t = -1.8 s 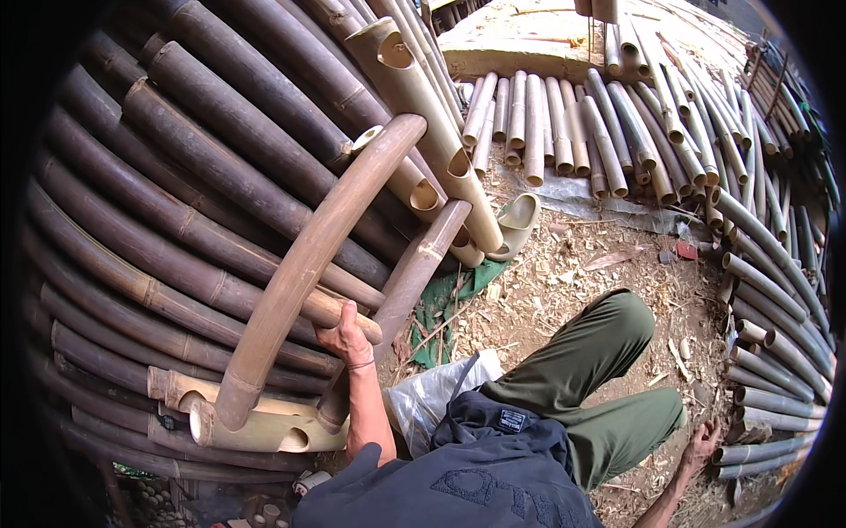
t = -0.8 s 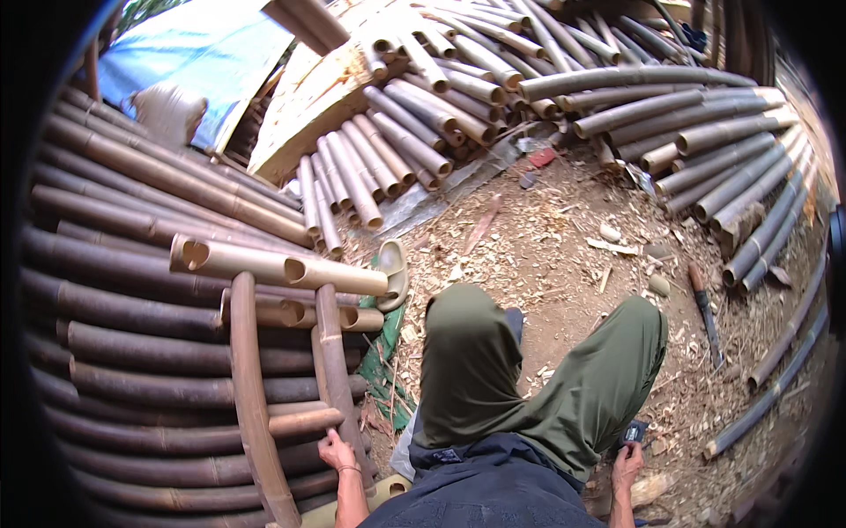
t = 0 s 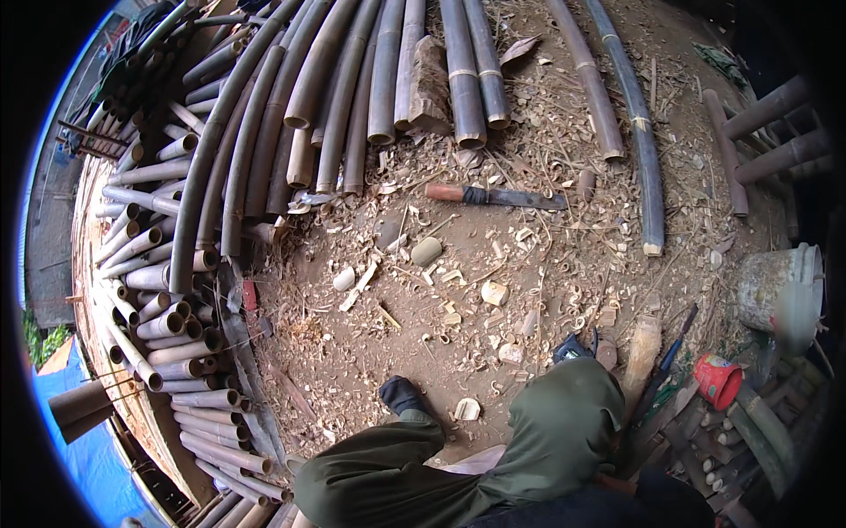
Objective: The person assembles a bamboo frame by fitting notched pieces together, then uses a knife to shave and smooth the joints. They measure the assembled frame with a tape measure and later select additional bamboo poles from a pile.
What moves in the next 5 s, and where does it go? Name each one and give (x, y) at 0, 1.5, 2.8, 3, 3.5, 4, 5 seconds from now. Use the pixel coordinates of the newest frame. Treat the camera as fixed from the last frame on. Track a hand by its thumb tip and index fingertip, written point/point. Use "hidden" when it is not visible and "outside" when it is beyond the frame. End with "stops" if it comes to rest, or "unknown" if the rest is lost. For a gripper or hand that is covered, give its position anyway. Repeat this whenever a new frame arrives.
notched wooden block: hidden (685, 398) (625, 245) (424, 315) (521, 247) (549, 307) (549, 288)
hand saw: hidden (676, 447) (676, 447) (676, 447) (676, 447) (676, 447) (656, 446)
left hand: (345, 468)/(334, 464) (304, 365)/(300, 340) (318, 429)/(309, 391) (322, 416)/(310, 371) (335, 420)/(324, 378) (359, 345)/(356, 314) (486, 226)/(481, 203)
right hand: (597, 461)/(597, 460) (654, 396)/(678, 401) (596, 259)/(627, 241) (430, 341)/(445, 297) (500, 271)/(532, 243) (526, 320)/(552, 285) (615, 485)/(636, 489)

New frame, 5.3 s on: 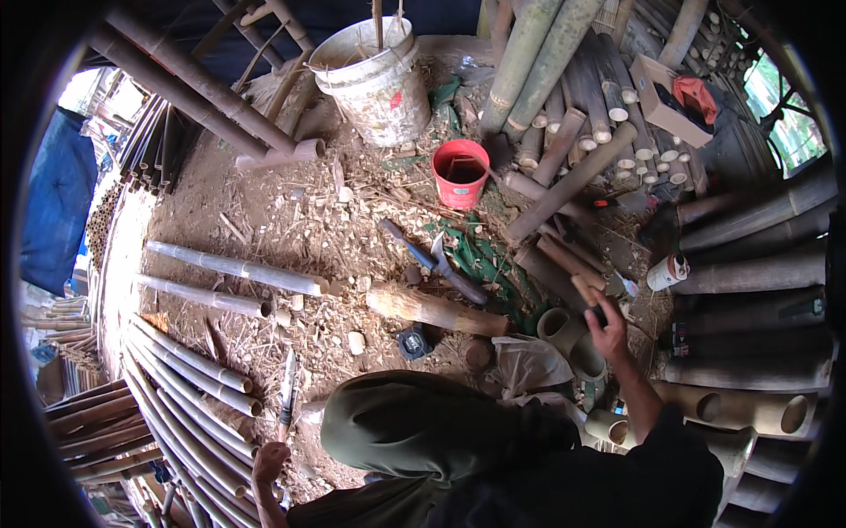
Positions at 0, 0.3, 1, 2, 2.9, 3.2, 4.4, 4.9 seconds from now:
hand saw: (562, 257) (480, 259) (507, 272) (515, 272) stops
curved carving knife: (456, 277) (456, 277) (456, 277) (365, 254) stops
slim brown bamboo length: (574, 182) (574, 182) (574, 182) (574, 182) (641, 153) (635, 192) (639, 199) (639, 199)
short brown bamboo tube: (539, 195) (539, 195) (539, 195) (539, 195) (539, 195) (539, 195) (480, 277) (322, 373)
left hand: (286, 448)/(284, 444) (283, 442)/(280, 436) (280, 453)/(279, 448) (287, 486)/(285, 475) (287, 457)/(285, 448) (285, 450)/(284, 444) (313, 398)/(313, 393) (319, 364)/(323, 363)
right hand: (589, 310)/(594, 288) (521, 323)/(518, 300) (515, 323)/(519, 296) (381, 283)/(386, 265) (619, 188)/(640, 189) (626, 208)/(648, 200) (479, 286)/(467, 275) (536, 283)/(549, 263)

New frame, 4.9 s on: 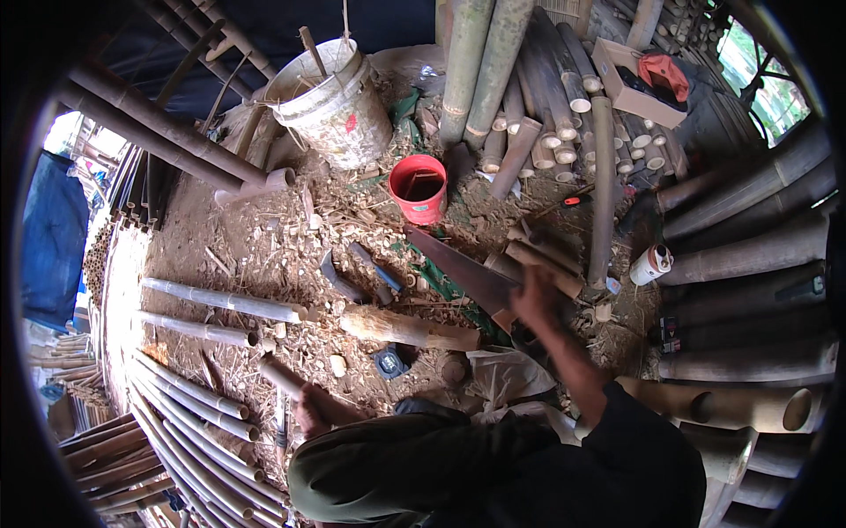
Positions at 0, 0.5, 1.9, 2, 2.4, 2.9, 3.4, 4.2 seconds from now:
black tape measure: (390, 362) (390, 362) (390, 362) (390, 362) (390, 362) (390, 362) (392, 368) (357, 461)
notched wooden block: (300, 420) (300, 420) (300, 420) (300, 420) (300, 420) (316, 440) (326, 431) (326, 431)
slim brown bamboo length: (603, 193) (603, 193) (564, 181) (568, 176) (548, 223) hidden hidden hidden
short brown bamboo tube: (311, 396) (282, 428) (256, 444) (268, 448) (294, 442) (345, 468) (346, 461) (342, 468)
left hand: (302, 388)/(309, 387) (273, 416)/(284, 418) (254, 424)/(266, 419) (257, 438)/(268, 430) (270, 446)/(282, 425) (337, 462)/(334, 457) (368, 465)/(339, 469) (353, 443)/(361, 435)
right hand: (508, 293)/(520, 271) (549, 276)/(567, 261) (572, 265)/(591, 254) (574, 262)/(594, 249) (414, 363)/(402, 341) (378, 424)/(346, 406) (422, 359)/(389, 356) (376, 455)/(352, 446)

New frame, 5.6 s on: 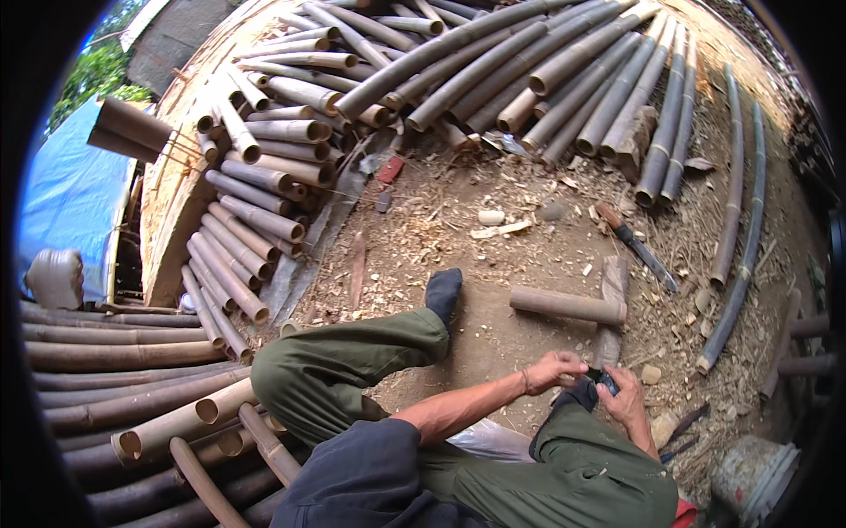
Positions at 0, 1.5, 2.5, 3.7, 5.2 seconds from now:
short brown bamboo tube: (567, 305) (572, 307) (537, 223) (529, 228) (529, 228)
slender grey-brown bamboo pole: (576, 92) (576, 92) (576, 92) (586, 89) (473, 58)
left hand: (582, 367)/(573, 367) (563, 345)/(563, 324) (524, 244)/(536, 218) (538, 162)/(532, 148) (448, 110)/(449, 122)
right hand: (602, 388)/(612, 367) (612, 409)/(623, 409) (643, 431)/(648, 409) (677, 254)/(676, 253) (664, 210)/(675, 223)

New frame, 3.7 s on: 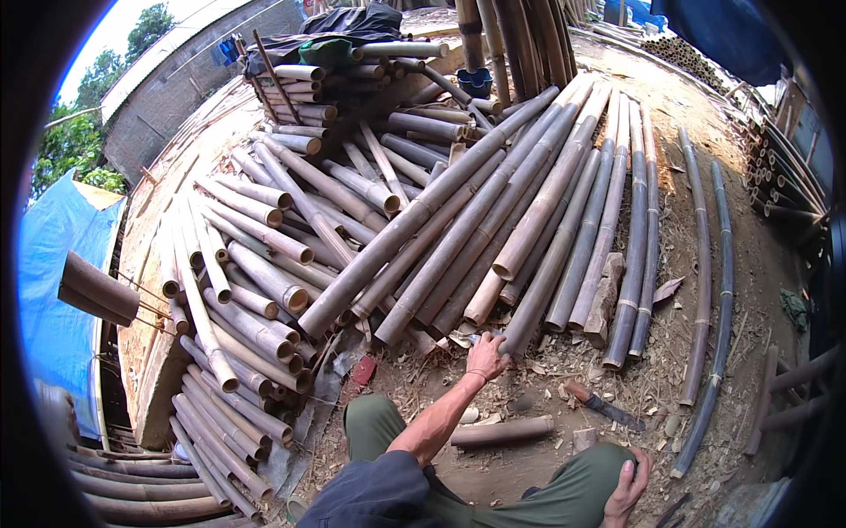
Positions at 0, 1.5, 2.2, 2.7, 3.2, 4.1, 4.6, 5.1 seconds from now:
slender grey-brown bamboo pole: (550, 264) (433, 255) (544, 260) (592, 269) stops
long thick bamboo pole: (430, 201) (430, 201) (430, 201) (433, 216) (443, 210) (449, 200) stops
wide grey bamboo piece: (361, 186) (361, 186) (361, 186) (361, 186) (361, 186) (361, 186) (357, 183) (341, 185)
pale narrow bamboo piece: (383, 161) (383, 161) (383, 161) (383, 161) (383, 161) (383, 161) (383, 161) (368, 174)
left hand: (505, 352)/(499, 336) (412, 336)/(414, 335) (487, 343)/(476, 317) (375, 360)/(355, 335) (386, 379)/(371, 344) (412, 227)/(414, 236) (408, 210)/(418, 214) (384, 231)/(397, 218)
right hand: (630, 463)/(632, 452) (625, 410)/(637, 409) (629, 402)/(639, 402) (568, 386)/(588, 376) (541, 389)/(561, 375) (548, 386)/(564, 371) (544, 385)/(566, 372) (538, 381)/(555, 365)

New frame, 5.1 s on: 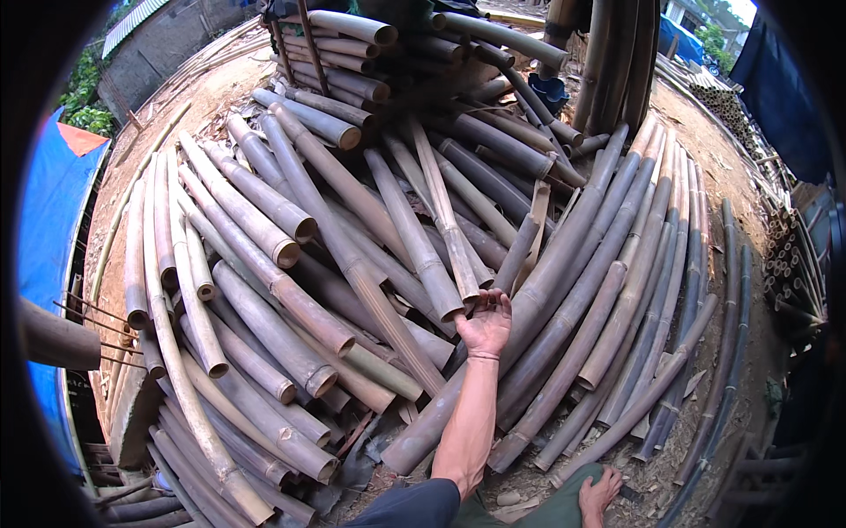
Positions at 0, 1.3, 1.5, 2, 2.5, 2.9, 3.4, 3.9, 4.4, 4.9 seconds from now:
long thick bamboo pole: (549, 277) (549, 277) (549, 277) (549, 277) (549, 277) (549, 277) (549, 277) (549, 277) (549, 277) (538, 303)
wide grey bamboo piece: (415, 235) (431, 324) (400, 312) (396, 312) (396, 309) (394, 305) (393, 306) (415, 324) (448, 398) (421, 294)
pale narrow bamboo piece: (443, 211) (442, 211) (442, 212) (442, 257) (433, 232) (433, 232) (440, 247) (634, 368) (622, 390) (622, 390)
left hand: (457, 301)/(482, 294) (460, 403)/(423, 371) (456, 405)/(415, 374) (455, 405)/(413, 375) (455, 405)/(415, 375) (454, 408)/(413, 378) (451, 405)/(411, 375) (448, 394)/(409, 366) (473, 452)/(450, 418) (428, 447)/(397, 422)
right hand: (587, 479)/(604, 466) (518, 327)/(535, 294) (474, 291)/(485, 258) (451, 325)/(454, 325) (480, 262)/(488, 247) (492, 249)/(503, 242) (469, 315)/(476, 295) (555, 439)/(590, 431) (486, 468)/(474, 444) (487, 347)/(515, 302)

